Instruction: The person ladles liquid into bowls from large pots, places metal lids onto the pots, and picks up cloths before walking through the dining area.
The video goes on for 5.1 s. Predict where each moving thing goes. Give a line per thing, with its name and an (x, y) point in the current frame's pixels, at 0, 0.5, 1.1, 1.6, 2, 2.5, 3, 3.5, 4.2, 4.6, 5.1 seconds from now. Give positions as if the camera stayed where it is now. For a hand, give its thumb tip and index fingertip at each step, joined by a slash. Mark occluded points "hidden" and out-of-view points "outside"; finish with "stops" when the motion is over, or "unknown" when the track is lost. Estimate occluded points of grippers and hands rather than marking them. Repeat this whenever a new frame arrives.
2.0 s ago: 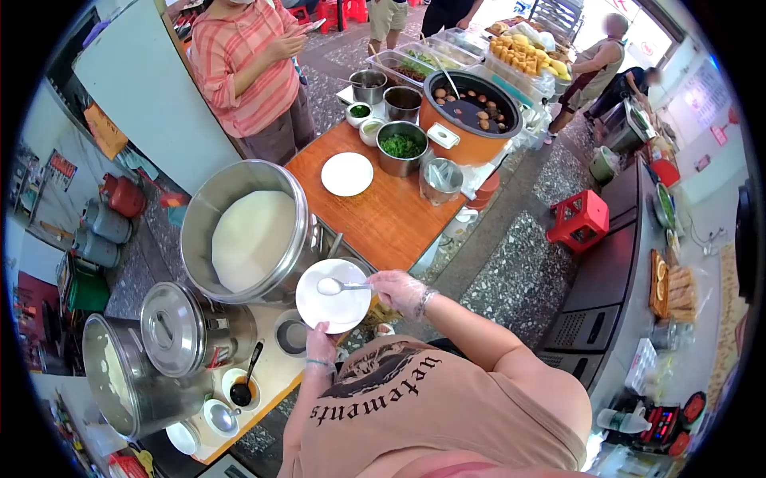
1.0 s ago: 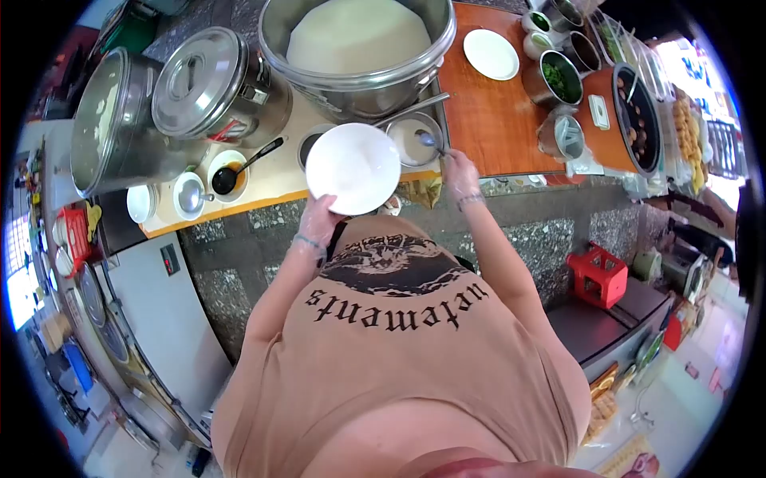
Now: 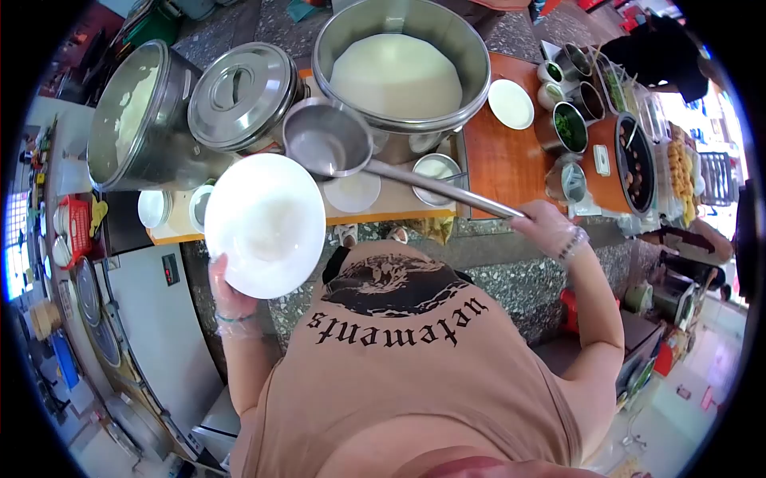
white ceramic bowl: (264, 225) (279, 173) (295, 166) (296, 127) (313, 80) (343, 54) (361, 56) (365, 56) (370, 61) (375, 62) (378, 65)
long-handled steel ladle: (395, 173) (413, 78) (364, 79) (342, 83) (308, 69) (285, 104) (349, 102) (401, 86) (648, 205) (638, 215) (594, 200)
left hand: (220, 255)/(236, 228) (231, 192)/(252, 172) (250, 186)/(266, 170) (247, 143)/(270, 128) (271, 90)/(295, 82) (301, 55)/(325, 54) (316, 51)/(339, 54) (318, 52)/(347, 56) (324, 53)/(354, 54) stops
right hand: (510, 224)/(522, 227) (492, 157)/(512, 155) (450, 135)/(454, 129) (434, 124)/(430, 137) (495, 132)/(481, 148) (524, 180)/(509, 185) (531, 194)/(519, 194) (539, 194)/(532, 192) (546, 220)/(543, 230) (547, 227)/(546, 232) (545, 235)/(543, 233)

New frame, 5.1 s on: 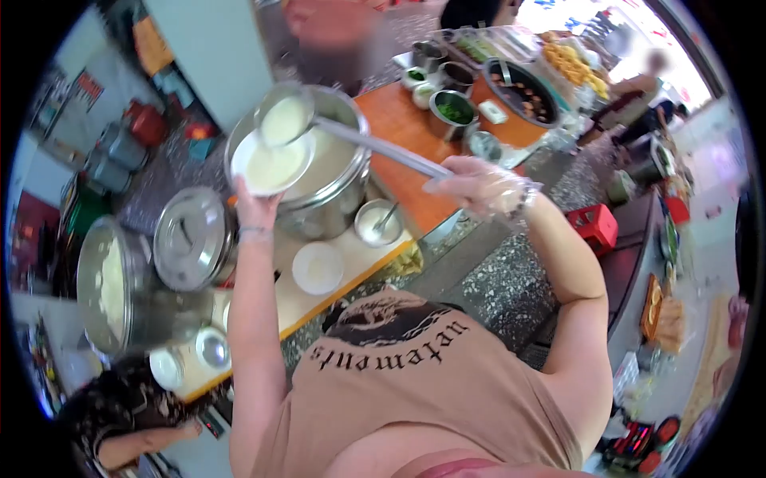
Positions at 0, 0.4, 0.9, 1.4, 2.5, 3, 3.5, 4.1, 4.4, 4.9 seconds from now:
white ceramic bowl: (273, 161) (274, 160) (273, 160) (274, 159) (262, 166) (263, 189) (335, 178) (418, 139) (413, 146) (410, 148)
long-handled steel ladle: (357, 139) (350, 120) (347, 104) (340, 113) (335, 128) (348, 130) (305, 137) stops
left hand: (235, 174)/(256, 161) (236, 176)/(260, 165) (237, 175)/(259, 165) (238, 177)/(259, 166) (222, 181)/(245, 168) (215, 199)/(241, 188) (286, 175)/(310, 171) (387, 130)/(402, 133) (387, 138)/(399, 141) (389, 141)/(388, 154)
right hand: (430, 188)/(438, 190) (427, 183)/(437, 183) (430, 176)/(434, 172) (419, 191)/(426, 183) (380, 189)/(390, 179) (374, 104)/(368, 114) (382, 133)/(351, 145) (449, 114)/(430, 122) (440, 119)/(423, 130) (434, 122)/(421, 133)

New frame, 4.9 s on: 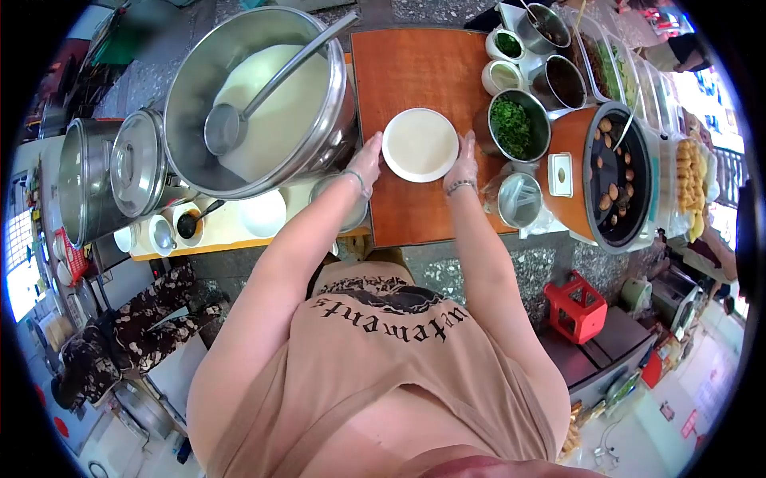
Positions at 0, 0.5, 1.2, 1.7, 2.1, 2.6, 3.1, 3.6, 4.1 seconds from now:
white ceramic bowl: (420, 145) (405, 154) stops
long-handled steel ladle: (273, 84) (273, 84) (273, 84) (273, 84) (258, 105) (244, 163) (245, 214) (293, 213) (293, 210)
left hand: (381, 133)/(384, 140) (314, 278)/(341, 264) (287, 293)/(297, 280) (296, 293)/(310, 277) (234, 300)/(242, 291) (236, 293)/(246, 281) (248, 298)/(256, 287) (250, 300)/(259, 289) (251, 293)/(262, 284)
right hand: (474, 134)/(451, 133) (297, 254)/(294, 274) (244, 319)/(248, 297) (249, 228)/(245, 201) (319, 76)/(328, 65) (298, 243)/(312, 264) (325, 268)/(336, 257) (347, 224)/(349, 218) (356, 203)/(357, 190)

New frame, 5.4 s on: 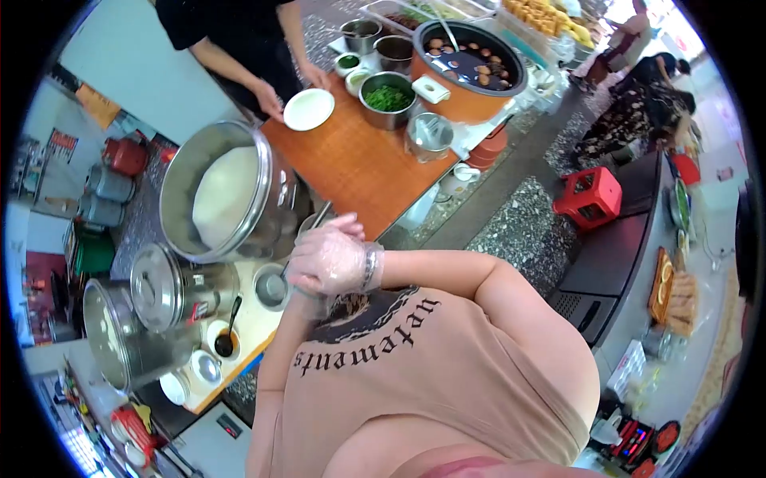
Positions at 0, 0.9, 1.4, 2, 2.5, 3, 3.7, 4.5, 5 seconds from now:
left hand: (314, 229)/(339, 218) (325, 239)/(349, 227) (326, 239)/(337, 222) (320, 236)/(317, 216) (305, 244)/(311, 227) (316, 247)/(321, 229) (332, 261)/(336, 234) (366, 274)/(341, 242) (362, 263)/(335, 231)
right hand: (299, 284)/(295, 271) (313, 246)/(317, 244) (322, 237)/(324, 246) (321, 236)/(324, 248) (328, 238)/(322, 235) (425, 449)/(383, 469) (338, 282)/(324, 282) (317, 296)/(294, 272) (328, 278)/(296, 250)

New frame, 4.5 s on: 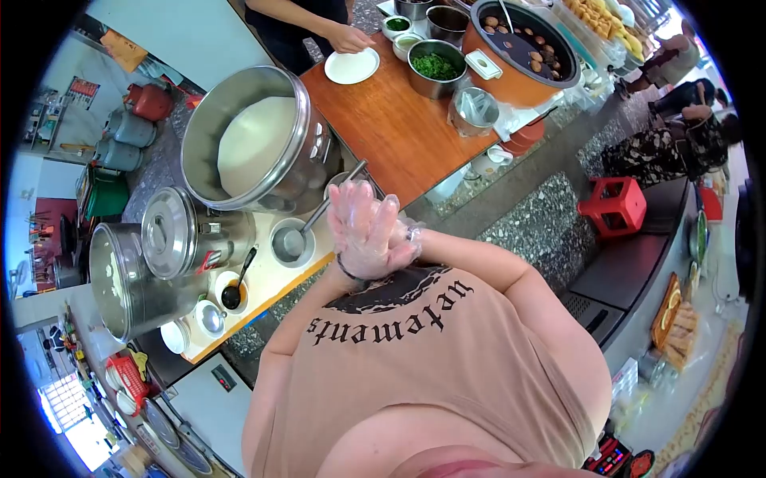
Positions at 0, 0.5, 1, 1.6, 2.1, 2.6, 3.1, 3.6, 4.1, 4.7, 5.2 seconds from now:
left hand: (409, 241)/(391, 203) (406, 229)/(386, 190) (397, 225)/(381, 190) (316, 237)/(313, 234) (310, 222)/(311, 216) (310, 224)/(313, 212) (311, 227)/(311, 211) (312, 230)/(310, 211) (312, 231)/(310, 214) (313, 263)/(305, 249) (306, 273)/(300, 260)
right hand: (346, 257)/(324, 229) (364, 240)/(333, 206) (353, 230)/(325, 195) (367, 222)/(367, 228) (367, 225)/(370, 219) (368, 212)/(366, 216) (369, 202)/(365, 203) (368, 201)/(366, 202) (369, 200)/(366, 201) (375, 204)/(370, 208) (368, 206)/(365, 212)

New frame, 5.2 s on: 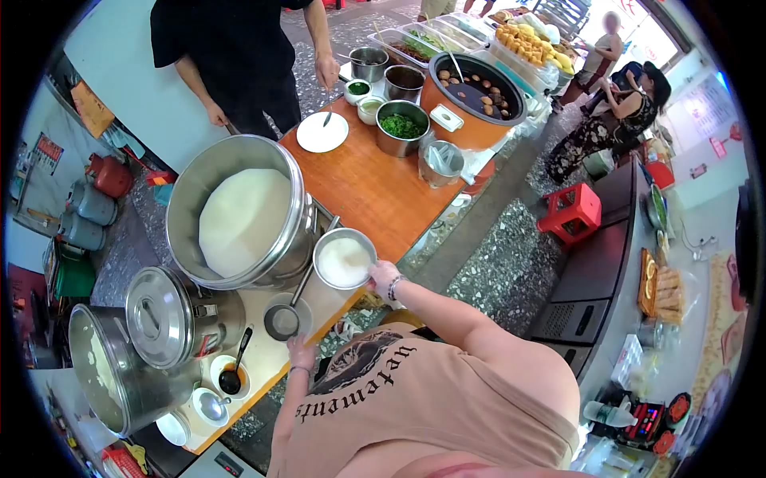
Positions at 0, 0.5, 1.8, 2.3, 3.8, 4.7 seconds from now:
steel bowl of sugar: (345, 259) (358, 228) (341, 271) (358, 253) hidden hidden
left hand: (313, 345)/(303, 333) (315, 320)/(306, 307) (337, 293)/(324, 286) (377, 269)/(376, 257) (408, 280)/(374, 263) outside
right hand: (368, 268)/(366, 274) (381, 244)/(377, 248) (365, 285)/(369, 281) (371, 294)/(364, 294) (350, 286)/(312, 291) outside

